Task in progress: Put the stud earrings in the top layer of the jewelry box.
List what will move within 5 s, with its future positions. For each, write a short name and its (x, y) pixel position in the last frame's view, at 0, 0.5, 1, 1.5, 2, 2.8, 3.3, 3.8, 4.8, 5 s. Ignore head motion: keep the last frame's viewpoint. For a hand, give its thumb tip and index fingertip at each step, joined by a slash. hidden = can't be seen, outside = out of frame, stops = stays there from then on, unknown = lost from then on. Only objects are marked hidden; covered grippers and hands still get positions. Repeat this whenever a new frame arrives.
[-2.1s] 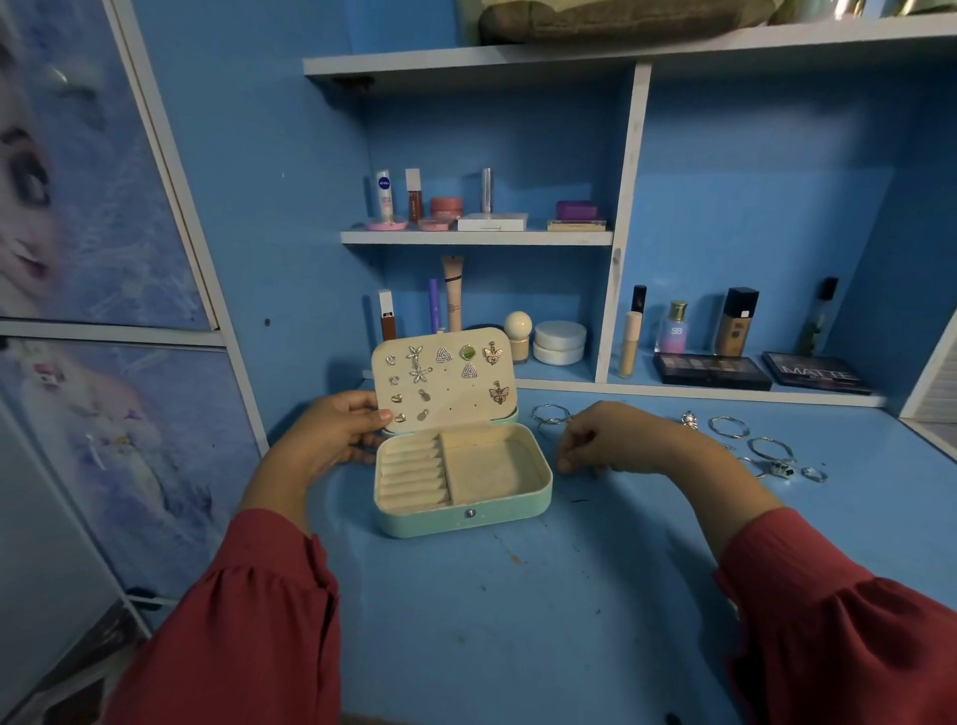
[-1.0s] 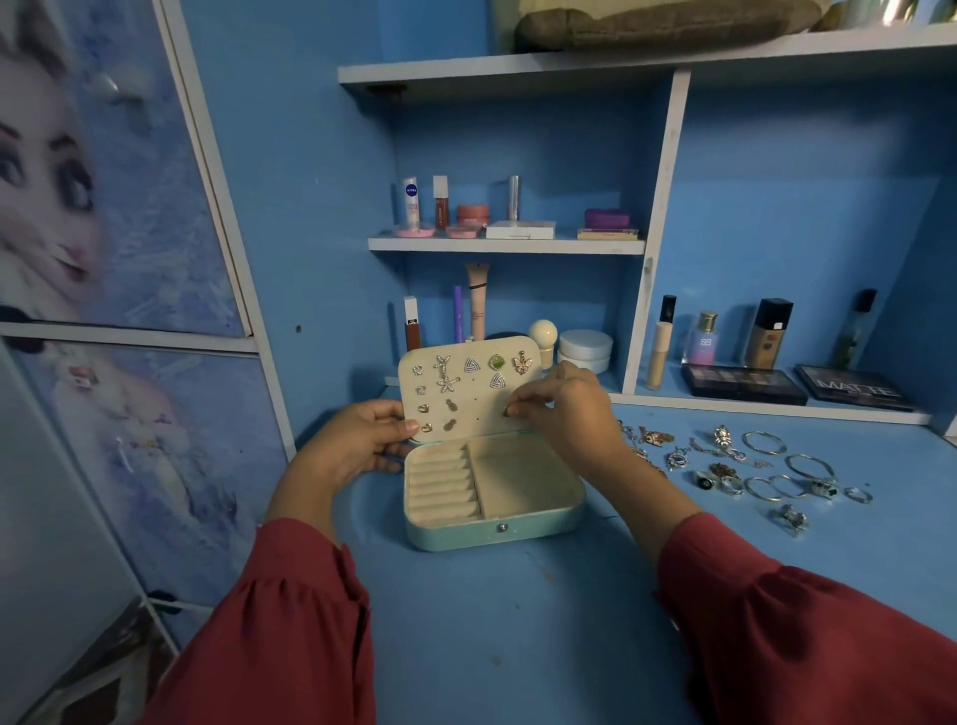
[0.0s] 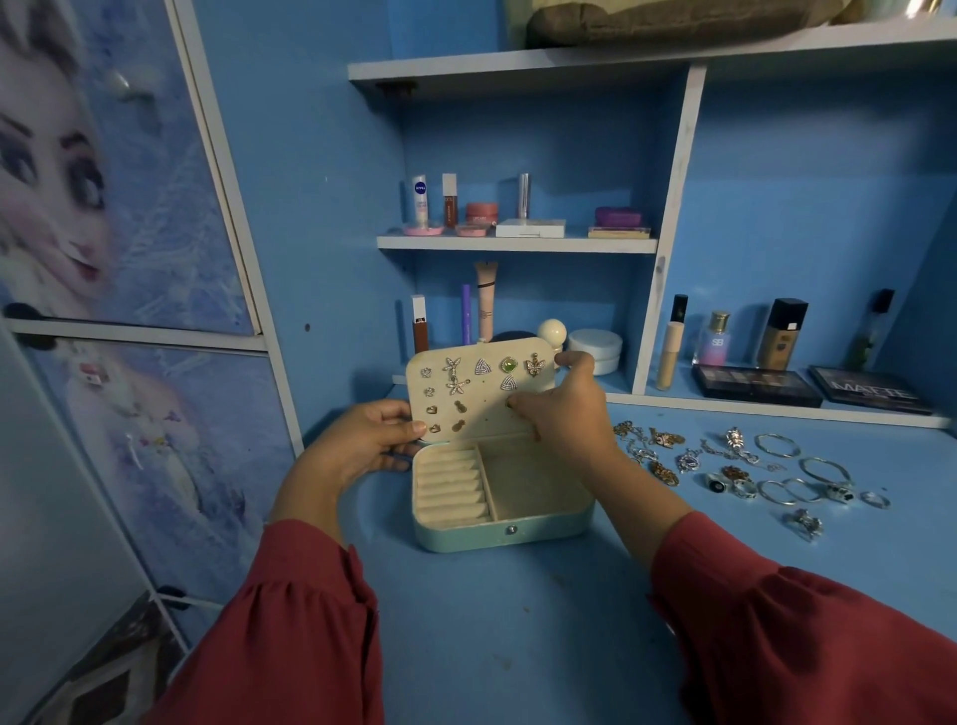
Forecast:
mint green jewelry box: (495, 451) (496, 453) (497, 463) (501, 466) (489, 466) (489, 467) (505, 474) stops
left hand: (425, 431)/(433, 423) (425, 432)/(433, 424) (422, 444)/(429, 430) (438, 335)/(450, 335) (598, 550)/(598, 532) (620, 534)/(622, 520) (568, 374)/(565, 387) (519, 422)/(523, 422) stops
right hand: (516, 394)/(554, 356) (559, 377)/(541, 387) (558, 385)/(536, 404) (556, 403)/(535, 415) (554, 412)/(544, 417) (555, 416)/(535, 421) (559, 429)/(561, 420) (564, 435)/(547, 414) stops

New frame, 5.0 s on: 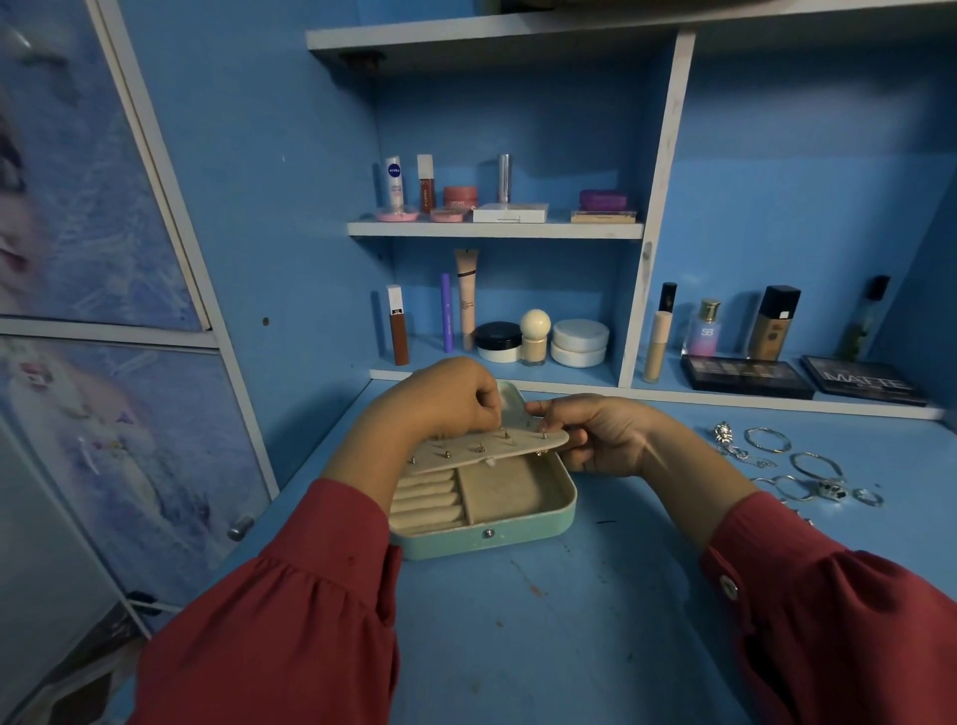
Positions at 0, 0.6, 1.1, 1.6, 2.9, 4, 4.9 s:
mint green jewelry box: (480, 474) (479, 474) (478, 473) (479, 475) (480, 473) (477, 450) (502, 459)
left hand: (493, 420)/(498, 424) (496, 423)/(501, 422) (502, 424)/(503, 425) (497, 430)/(510, 424) (498, 424)/(501, 429) (412, 421)/(406, 420) (453, 435)/(447, 412)
right hand: (542, 435)/(523, 410) (539, 435)/(527, 412) (539, 435)/(528, 412) (540, 434)/(522, 411) (539, 437)/(524, 410) (524, 387)/(524, 394) (550, 397)/(549, 404)

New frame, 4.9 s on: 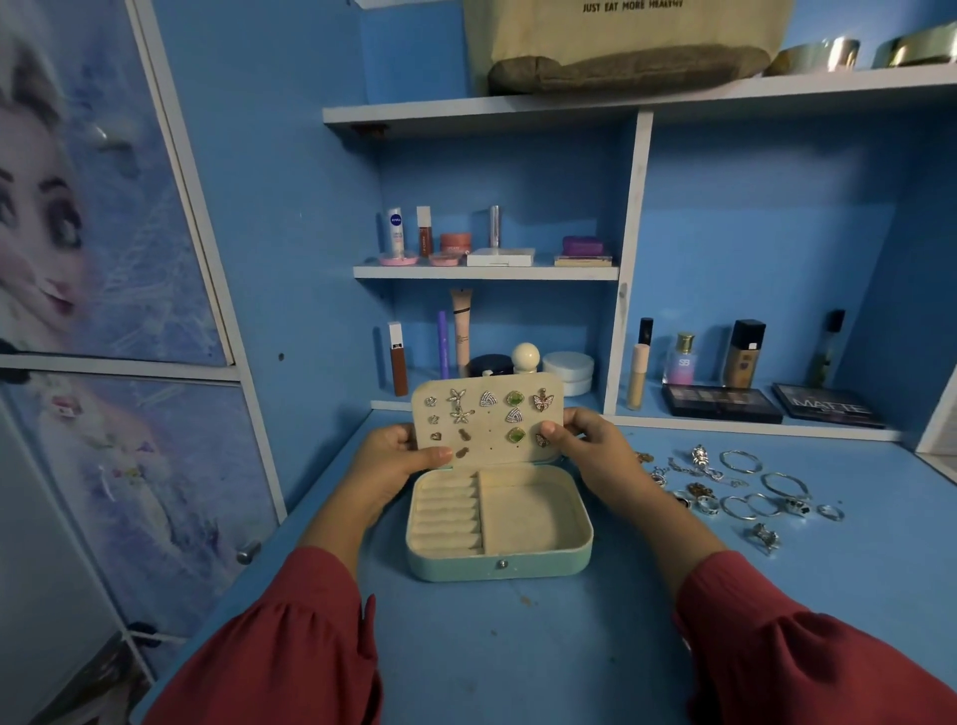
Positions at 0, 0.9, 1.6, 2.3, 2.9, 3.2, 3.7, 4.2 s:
left hand: (450, 459)/(444, 438) (451, 457)/(445, 431) (451, 456)/(444, 425) (452, 457)/(445, 426) (452, 455)/(443, 422) (433, 409)/(425, 394) (439, 407)/(440, 398) (438, 404)/(438, 397)
right hand: (539, 422)/(537, 430) (544, 389)/(541, 390) (544, 396)/(540, 397) (512, 430)/(517, 409) (513, 425)/(514, 408) (525, 428)/(527, 409) (534, 435)/(537, 423) (536, 440)/(542, 427)

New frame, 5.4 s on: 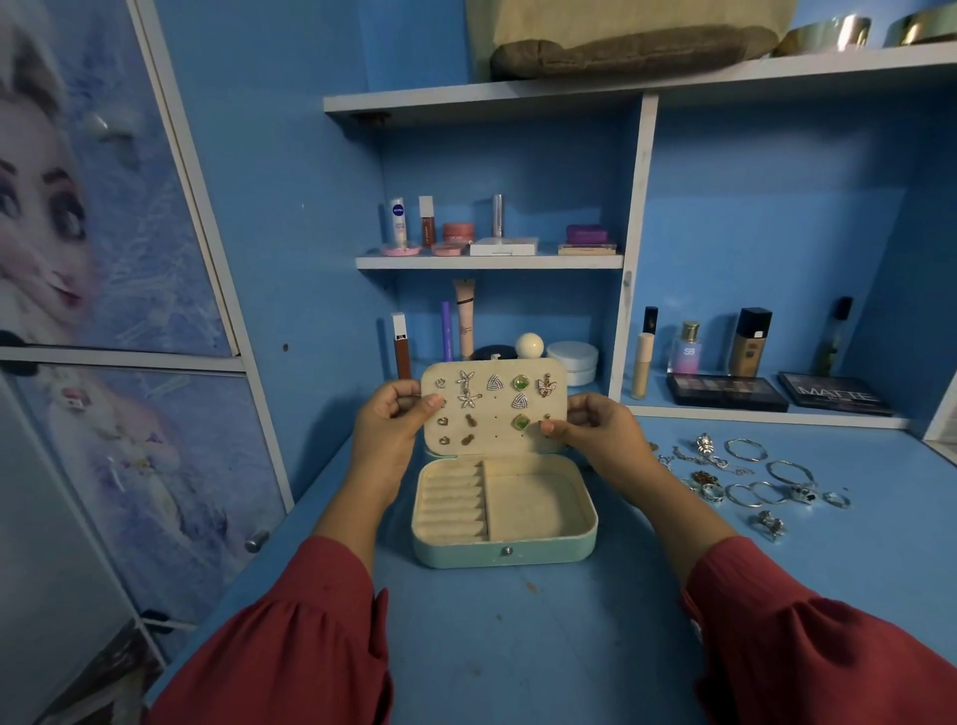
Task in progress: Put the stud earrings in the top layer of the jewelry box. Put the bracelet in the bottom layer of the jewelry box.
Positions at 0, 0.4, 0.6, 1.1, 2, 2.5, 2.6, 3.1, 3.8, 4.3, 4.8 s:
thin silver hoop bracelet: hidden hidden hidden (575, 436) (575, 436) (570, 423) (569, 420) (564, 407) (512, 491) stops
thin silver hoop bracelet: hidden hidden hidden hidden hidden hidden hidden (600, 428) (575, 440) (547, 492) (552, 491)
left hand: (434, 398)/(430, 391) (425, 418)/(428, 398) (427, 428)/(436, 415) (428, 435)/(432, 424) (568, 404)/(568, 410) (565, 422)/(565, 412) (563, 419)/(568, 411) (550, 394)/(548, 396) (501, 469)/(502, 471) (497, 465)/(499, 471) (506, 463)/(508, 465)
right hand: (540, 423)/(551, 412) (577, 419)/(557, 410) (573, 426)/(564, 433) (590, 421)/(583, 425) (602, 436)/(620, 431) (614, 433)/(628, 440) (618, 431)/(630, 442) (626, 414)/(628, 421) (586, 427)/(591, 434) (552, 466)/(553, 462) (556, 466)/(557, 463)

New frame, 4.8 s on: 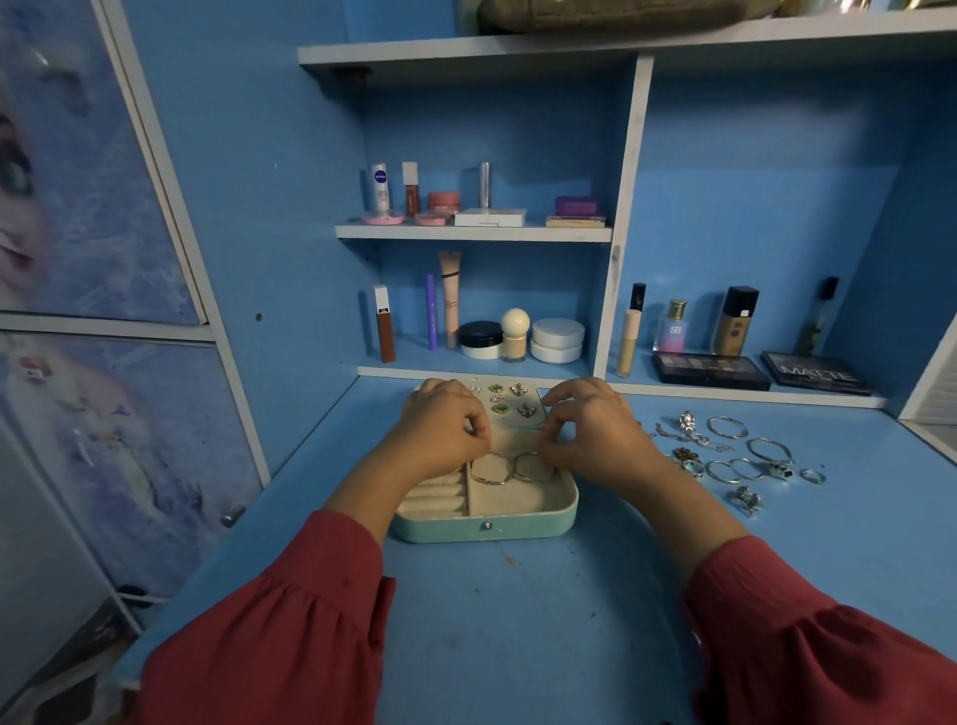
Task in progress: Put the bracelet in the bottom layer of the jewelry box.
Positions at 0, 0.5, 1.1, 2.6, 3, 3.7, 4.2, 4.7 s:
thin silver hoop bracelet: (727, 428) (727, 428) (727, 428) (734, 414) (684, 386) (495, 461) (492, 487) (489, 487)
thin silver hoop bracelet: (769, 450) (769, 450) (769, 450) (771, 434) (732, 413) (557, 434) (536, 470) (533, 484)
left hand: (489, 439)/(490, 440) (499, 427)/(499, 429) (687, 396)/(691, 391) (720, 398)/(692, 396) (662, 365)/(638, 362) (492, 442)/(493, 441) (493, 466)/(490, 464) (495, 464)/(491, 464)
right hand: (539, 442)/(540, 439) (543, 416)/(553, 422) (744, 397)/(757, 414) (803, 422)/(796, 430) (773, 397)/(768, 418) (571, 413)/(569, 420) (539, 445)/(538, 448) (537, 461)/(540, 467)

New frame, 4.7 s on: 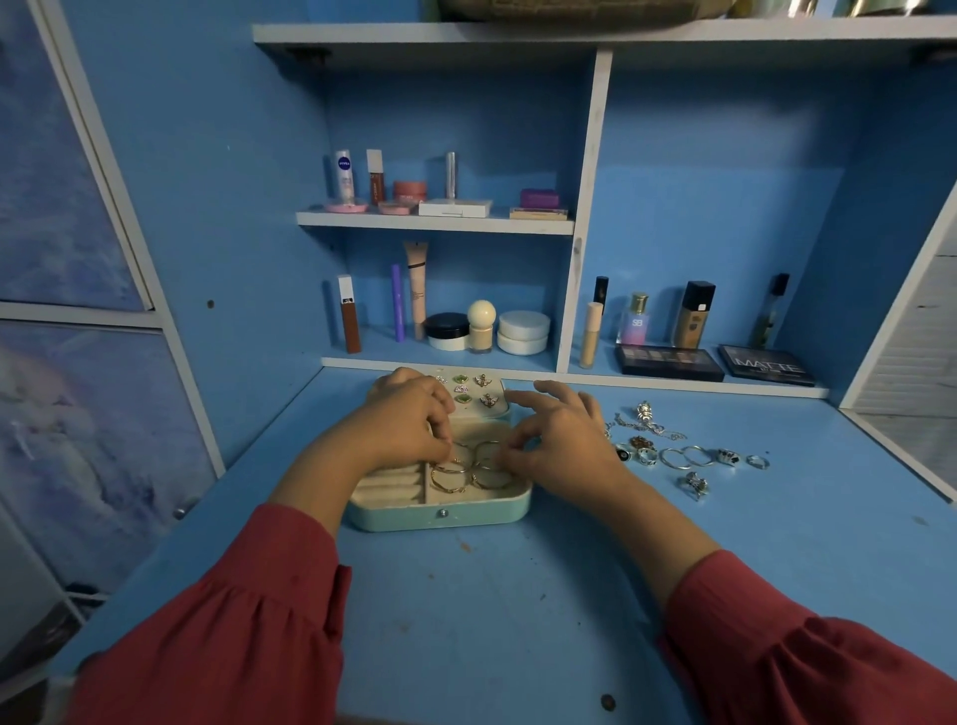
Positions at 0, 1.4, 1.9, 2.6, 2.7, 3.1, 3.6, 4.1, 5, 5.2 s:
small silver hoop bracelet: hidden hidden hidden (663, 424) (650, 415) (532, 408) (456, 462) (450, 486) stops
small silver hoop bracelet: hidden hidden hidden (686, 423) (681, 415) (603, 404) (526, 432) (495, 472) (487, 477) (486, 477)
left hand: (455, 453)/(450, 453) (675, 435)/(671, 436) (672, 436)/(653, 433) (647, 403)/(638, 428) (634, 394)/(630, 420) (525, 393)/(510, 408) (446, 462)/(450, 460) (450, 476)/(448, 472) (459, 471)/(453, 465) (457, 472)/(453, 466)
right hand: (497, 450)/(500, 456) (702, 443)/(705, 446) (702, 428)/(702, 433) (727, 410)/(698, 415) (719, 401)/(692, 403) (628, 386)/(612, 393) (536, 411)/(532, 425) (498, 457)/(500, 468) (492, 472)/(498, 476) (494, 471)/(497, 473)

